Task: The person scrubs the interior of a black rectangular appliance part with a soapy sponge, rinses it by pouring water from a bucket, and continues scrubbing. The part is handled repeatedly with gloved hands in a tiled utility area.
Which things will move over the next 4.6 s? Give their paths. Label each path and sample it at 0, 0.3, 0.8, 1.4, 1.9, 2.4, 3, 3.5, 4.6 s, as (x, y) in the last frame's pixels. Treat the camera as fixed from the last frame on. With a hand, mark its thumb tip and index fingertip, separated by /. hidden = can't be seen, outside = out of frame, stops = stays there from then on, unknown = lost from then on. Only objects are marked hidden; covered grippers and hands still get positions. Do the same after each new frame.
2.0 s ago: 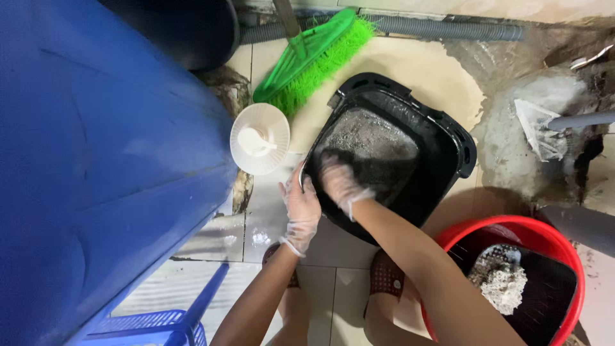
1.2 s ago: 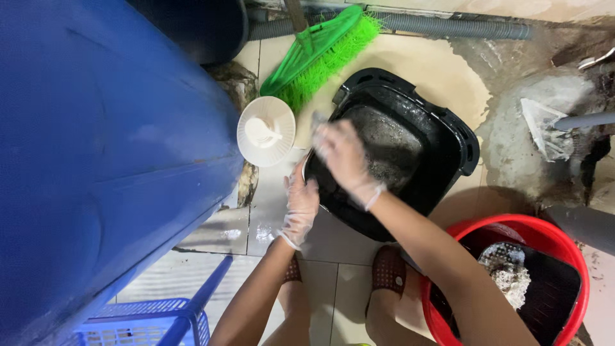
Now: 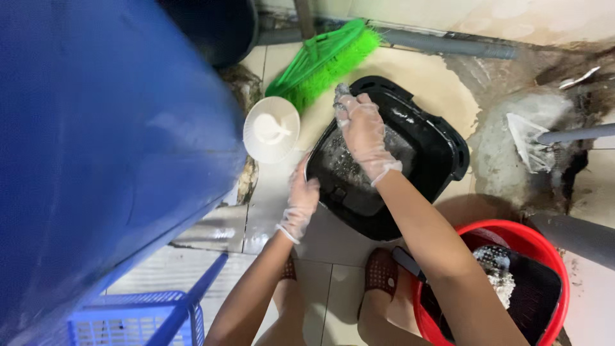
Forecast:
gray scrubbing sponge: (342, 95) (311, 169) (320, 207) (349, 203) (333, 174) (327, 171) (340, 160) (338, 146) (333, 153)
left hand: (317, 181)/(310, 153) (311, 172)/(314, 154) (283, 164)/(313, 155) (316, 170)/(309, 151) (315, 179)/(313, 149) stops
right hand: (339, 112)/(339, 102) (317, 180)/(309, 171) (328, 218)/(323, 214) (342, 206)/(335, 198) (345, 175)/(342, 164) (333, 168)/(332, 166) (350, 166)/(341, 148) (349, 157)/(351, 151) (350, 159)/(333, 151)

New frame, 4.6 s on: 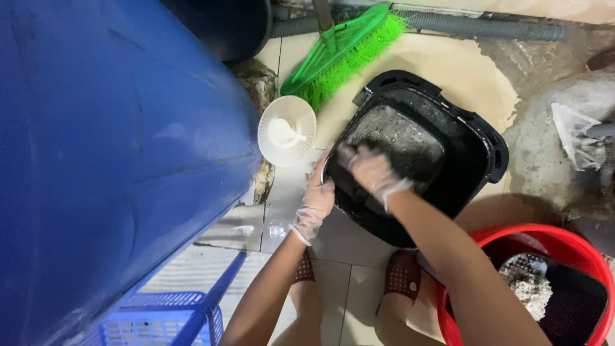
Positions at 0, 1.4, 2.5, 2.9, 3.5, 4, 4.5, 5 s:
black air fryer drawer: (413, 159) (411, 158) (412, 156) (404, 157) (409, 182) (409, 175) stops
gray scrubbing sponge: (348, 155) (409, 141) (399, 132) (409, 143) (407, 145) (410, 142) (362, 141) (369, 135)
left hand: (331, 181)/(329, 150) (333, 179)/(332, 147) (336, 180)/(319, 155) (354, 206)/(337, 187) (341, 176)/(331, 152) (338, 186)/(334, 163) stops
right hand: (366, 161)/(348, 152) (398, 162)/(395, 139) (403, 142)/(389, 123) (410, 150)/(407, 136) (398, 158)/(400, 149) (395, 151)/(399, 141) (363, 156)/(358, 144) (370, 153)/(366, 135)

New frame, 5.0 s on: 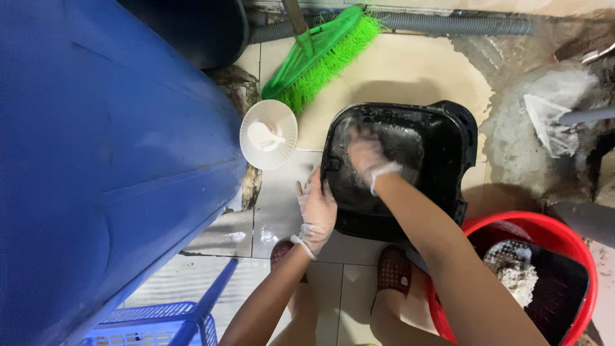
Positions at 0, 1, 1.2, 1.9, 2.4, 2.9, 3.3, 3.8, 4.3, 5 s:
gray scrubbing sponge: (357, 134) (360, 134) (362, 157) (400, 152) (387, 139) (351, 151) (369, 133) (358, 136) (352, 133) (350, 157)
right hand: (359, 152)/(355, 134) (360, 152)/(357, 141) (362, 171)/(360, 156) (395, 164)/(399, 161) (372, 149)/(375, 147) (350, 158)/(338, 148) (362, 141)/(357, 129) (354, 153)/(350, 137) (354, 152)/(347, 132) (350, 167)/(344, 147)

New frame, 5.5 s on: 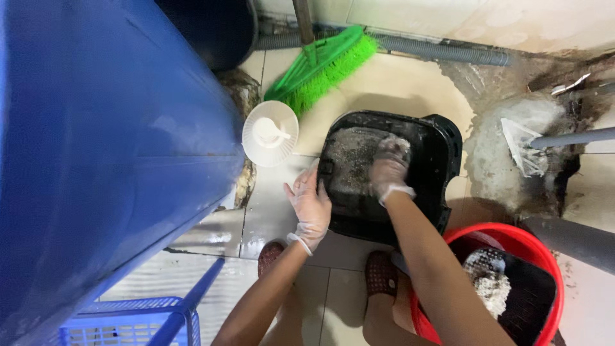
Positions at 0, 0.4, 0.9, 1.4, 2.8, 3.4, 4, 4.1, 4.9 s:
black air fryer drawer: (388, 177) (389, 178) (388, 175) (388, 174) (385, 169) (385, 163) stops
gray scrubbing sponge: (394, 147) (338, 154) (332, 148) (328, 188) (350, 171) (354, 160) (342, 171) (343, 144) (363, 157)
left hand: (323, 186)/(319, 165) (322, 185)/(318, 165) (320, 188)/(317, 167) (321, 181)/(319, 163) (329, 187)/(314, 156) (324, 171)/(316, 138) (321, 171)/(315, 140) stops
right hand: (376, 156)/(384, 136) (332, 162)/(333, 150) (334, 144)/(337, 134) (320, 181)/(315, 176) (352, 167)/(352, 161) (355, 170)/(354, 168) (350, 173)/(344, 169) (349, 155)/(345, 153) (364, 159)/(359, 150)

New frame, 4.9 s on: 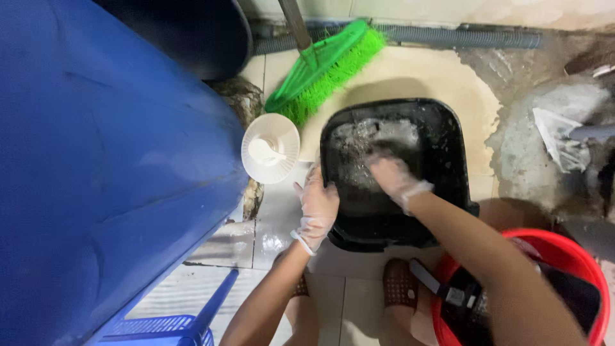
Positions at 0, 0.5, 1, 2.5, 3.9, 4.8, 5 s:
gray scrubbing sponge: (378, 159) (355, 183) (353, 181) (362, 175) (356, 154) (349, 129) (384, 145)
right hand: (379, 161)/(374, 151) (363, 175)/(361, 170) (358, 177)/(357, 173) (367, 176)/(366, 172) (352, 170)/(349, 163) (352, 141)/(348, 137) (387, 163)/(382, 154)

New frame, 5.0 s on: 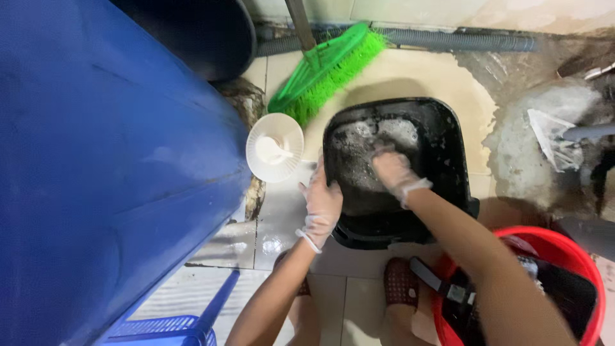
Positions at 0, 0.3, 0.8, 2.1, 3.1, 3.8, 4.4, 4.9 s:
gray scrubbing sponge: (383, 150) (359, 143) (347, 183) (354, 166) (362, 160) (355, 180) (363, 147) (367, 148)
right hand: (386, 167)/(381, 158) (360, 153)/(359, 149) (336, 179)/(334, 178) (350, 176)/(350, 174) (363, 176)/(354, 170) (367, 182)/(360, 171) (370, 162)/(367, 155) (370, 164)/(368, 158)

